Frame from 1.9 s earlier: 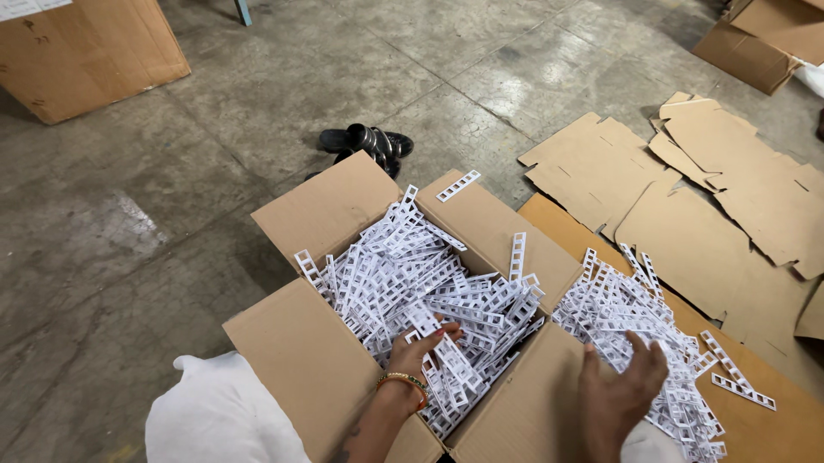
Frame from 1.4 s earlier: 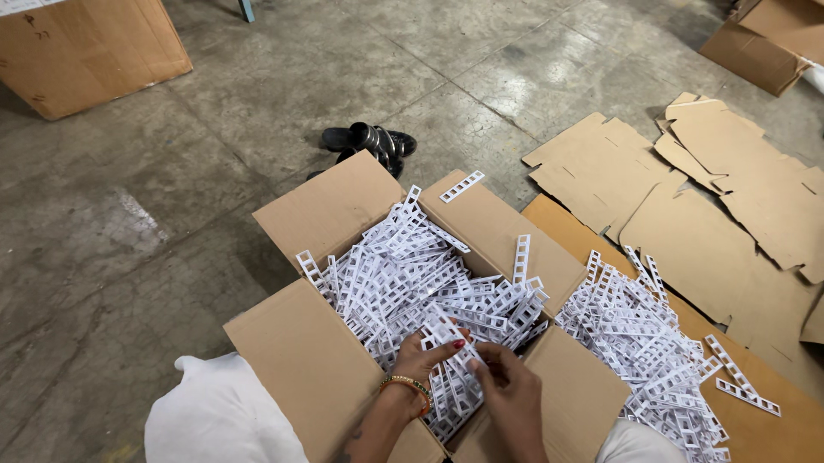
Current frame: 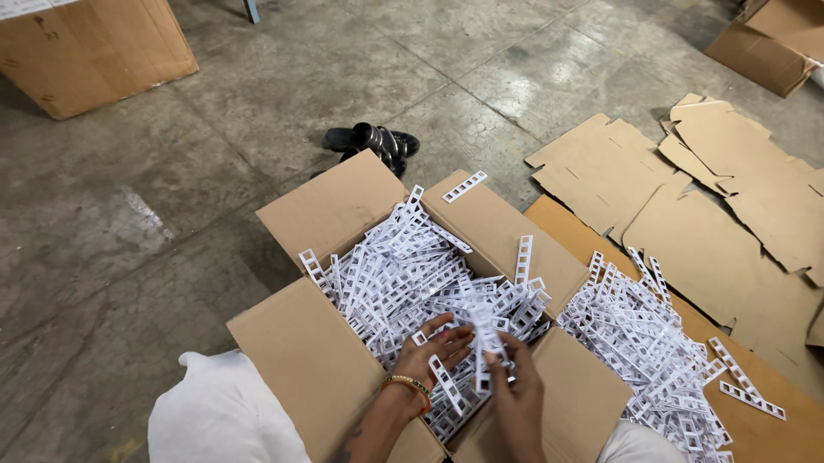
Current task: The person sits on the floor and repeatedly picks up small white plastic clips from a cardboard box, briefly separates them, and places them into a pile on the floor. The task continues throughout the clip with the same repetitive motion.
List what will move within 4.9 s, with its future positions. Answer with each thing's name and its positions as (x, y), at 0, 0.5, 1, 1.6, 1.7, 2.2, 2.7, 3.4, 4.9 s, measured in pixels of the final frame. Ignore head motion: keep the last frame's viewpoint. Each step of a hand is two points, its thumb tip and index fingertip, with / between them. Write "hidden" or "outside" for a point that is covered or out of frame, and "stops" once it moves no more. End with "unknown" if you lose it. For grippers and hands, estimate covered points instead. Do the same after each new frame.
white plastic clip: (447, 383) (439, 373) (510, 336) (550, 346) (546, 345) (488, 336) (541, 327) hidden hidden
bunch of white plastic clips: hidden hidden hidden (468, 294) (444, 281) (444, 343) (440, 335) (456, 337) (459, 337)
left hand: (446, 335)/(449, 321) (423, 317)/(437, 314) (455, 320)/(449, 292) (459, 303)/(454, 281) (444, 291)/(439, 278) (454, 346)/(428, 328) (433, 324)/(420, 318) (469, 345)/(464, 342) (450, 339)/(454, 325)
right hand: (489, 356)/(493, 340) (578, 357)/(609, 339) (509, 353)/(508, 334) (551, 354)/(551, 337) (546, 352)/(544, 337) (475, 352)/(489, 330) (542, 340)/(544, 326) (474, 357)/(478, 344) (466, 367)/(483, 339)

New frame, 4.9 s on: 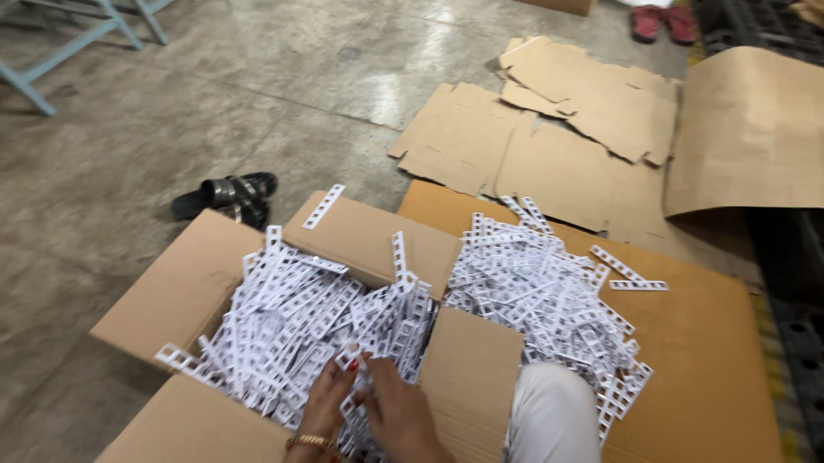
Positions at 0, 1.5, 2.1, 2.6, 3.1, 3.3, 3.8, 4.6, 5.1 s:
bunch of white plastic clips: (354, 367) (329, 360) (336, 362) (325, 374) (327, 389) (331, 380) (353, 376) (348, 363) (349, 365)
left hand: (351, 370)/(356, 351) (335, 362)/(333, 363) (335, 361)/(335, 357) (335, 370)/(338, 373) (316, 370)/(331, 371) (325, 368)/(333, 364) (358, 372)/(365, 366) (347, 370)/(350, 362) (347, 369)/(351, 362)
right hand: (362, 397)/(369, 361) (389, 388)/(392, 359) outside outside unknown

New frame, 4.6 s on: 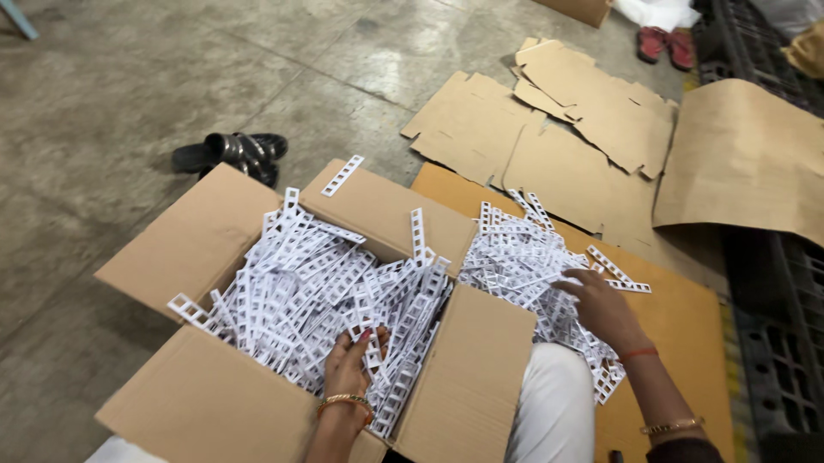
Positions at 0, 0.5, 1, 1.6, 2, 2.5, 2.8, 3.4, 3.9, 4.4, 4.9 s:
bunch of white plastic clips: (367, 328) (364, 331) (356, 333) (332, 332) (334, 334) (334, 332) (333, 332) (335, 335) (336, 332) (368, 329) (357, 313)
pair of white plastic clips: hidden hidden (626, 321) (667, 400) (658, 385) (671, 394) (677, 403) outside outside hidden hidden
left hand: (366, 335)/(368, 327) (362, 335)/(365, 329) (353, 332)/(357, 323) (330, 331)/(335, 317) (332, 332)/(337, 320) (333, 333)/(337, 319) (333, 330)/(335, 316) (336, 331)/(338, 320) (334, 328)/(339, 319) (361, 322)/(364, 312) (357, 324)/(362, 314)
right hand: (582, 300)/(555, 280) (576, 302)/(571, 294) (619, 314)/(625, 303) (687, 414)/(696, 419) (667, 403)/(676, 400) (671, 410)/(686, 404) (683, 406)/(690, 404) outside outside (697, 327)/(697, 326) (363, 342)/(367, 331)

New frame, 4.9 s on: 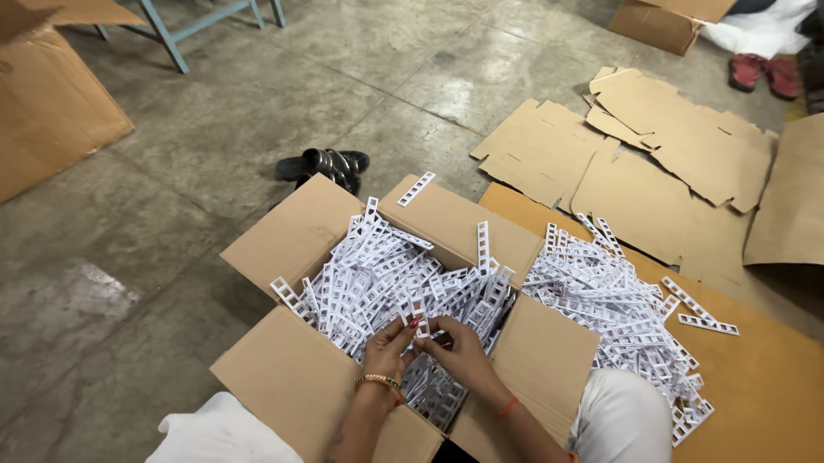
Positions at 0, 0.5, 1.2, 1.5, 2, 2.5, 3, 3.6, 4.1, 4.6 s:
bunch of white plastic clips: (415, 315) (430, 302) (629, 268) (650, 273) hidden hidden hidden hidden hidden hidden
white plastic clips: hidden hidden hidden hidden hidden (437, 329) (609, 266) hidden hidden hidden
white plastic clips: hidden hidden hidden hidden hidden hidden hidden (439, 341) (471, 305) (600, 291)
left hand: (413, 326)/(418, 318) (402, 323)/(407, 317) (424, 335)/(407, 329) (434, 363)/(410, 334) (402, 338)/(396, 334) (415, 317)/(420, 323) (444, 366)/(424, 360) (432, 328)/(427, 342) (435, 324)/(425, 314) (459, 350)/(451, 352)
right hand: (419, 342)/(423, 333) (432, 324)/(424, 320) (626, 289)/(618, 285) (646, 296)/(644, 281) (561, 302)/(561, 285) (452, 340)/(447, 333) (615, 288)/(612, 293) (482, 328)/(484, 297) (471, 327)/(466, 311) (596, 293)/(594, 287)

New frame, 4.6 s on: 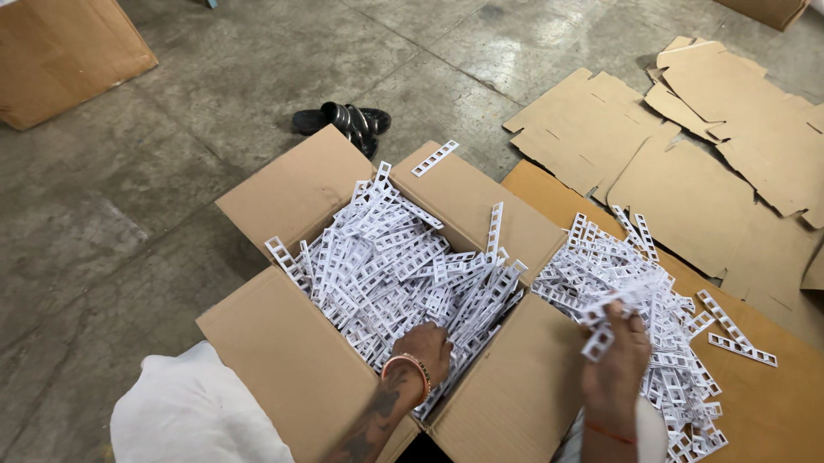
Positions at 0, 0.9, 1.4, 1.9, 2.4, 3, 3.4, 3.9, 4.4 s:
white plastic clips: hidden (475, 313) (652, 322) hidden hidden hidden hidden hidden hidden
white plastic clips: hidden hidden hidden hidden (439, 321) (640, 342) hidden hidden hidden
white plastic clips: hidden hidden hidden hidden hidden hidden hidden (422, 316) (446, 310)
left hand: (450, 343)/(442, 343) (418, 306)/(428, 310) (422, 317)/(414, 309) (430, 347)/(420, 336) (442, 336)/(445, 333) (417, 323)/(423, 316) (452, 376)/(438, 363) (430, 316)/(429, 320) (425, 315)/(442, 329)
right hand: (613, 310)/(613, 303) (471, 322)/(470, 304) (620, 315)/(704, 313) (550, 310)/(567, 290) (453, 325)/(453, 315) (660, 325)/(674, 326) (579, 306)/(593, 290) (440, 338)/(449, 325) (453, 323)/(454, 321)

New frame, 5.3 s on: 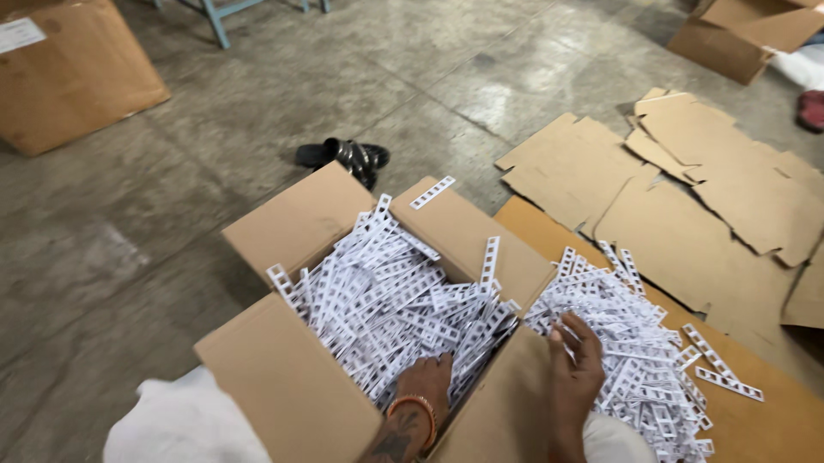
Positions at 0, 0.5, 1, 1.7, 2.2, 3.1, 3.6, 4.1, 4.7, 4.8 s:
bunch of white plastic clips: hidden (440, 331) (506, 321) hidden hidden hidden hidden hidden hidden hidden
white plastic clips: hidden hidden (412, 331) (412, 337) (457, 348) hidden hidden hidden hidden hidden
white plastic clip: (489, 261) (489, 261) (489, 261) (489, 261) (489, 261) (494, 254) (473, 250) (461, 326) (612, 349) hidden
left hand: (438, 386)/(442, 366) (437, 354)/(426, 340) (410, 329)/(402, 324) (416, 337)/(409, 325) (442, 355)/(440, 344) (489, 280)/(471, 278) (464, 272)/(462, 272) (460, 338)/(466, 320) (446, 315)/(443, 278) (450, 323)/(449, 279)
right hand: (554, 337)/(567, 321) (451, 350)/(455, 339) (485, 342)/(486, 331) (608, 343)/(630, 333) (469, 344)/(464, 338) (607, 343)/(631, 335) (535, 335)/(537, 320) (460, 357)/(469, 340) (615, 341)/(611, 340) (613, 342)/(616, 353)

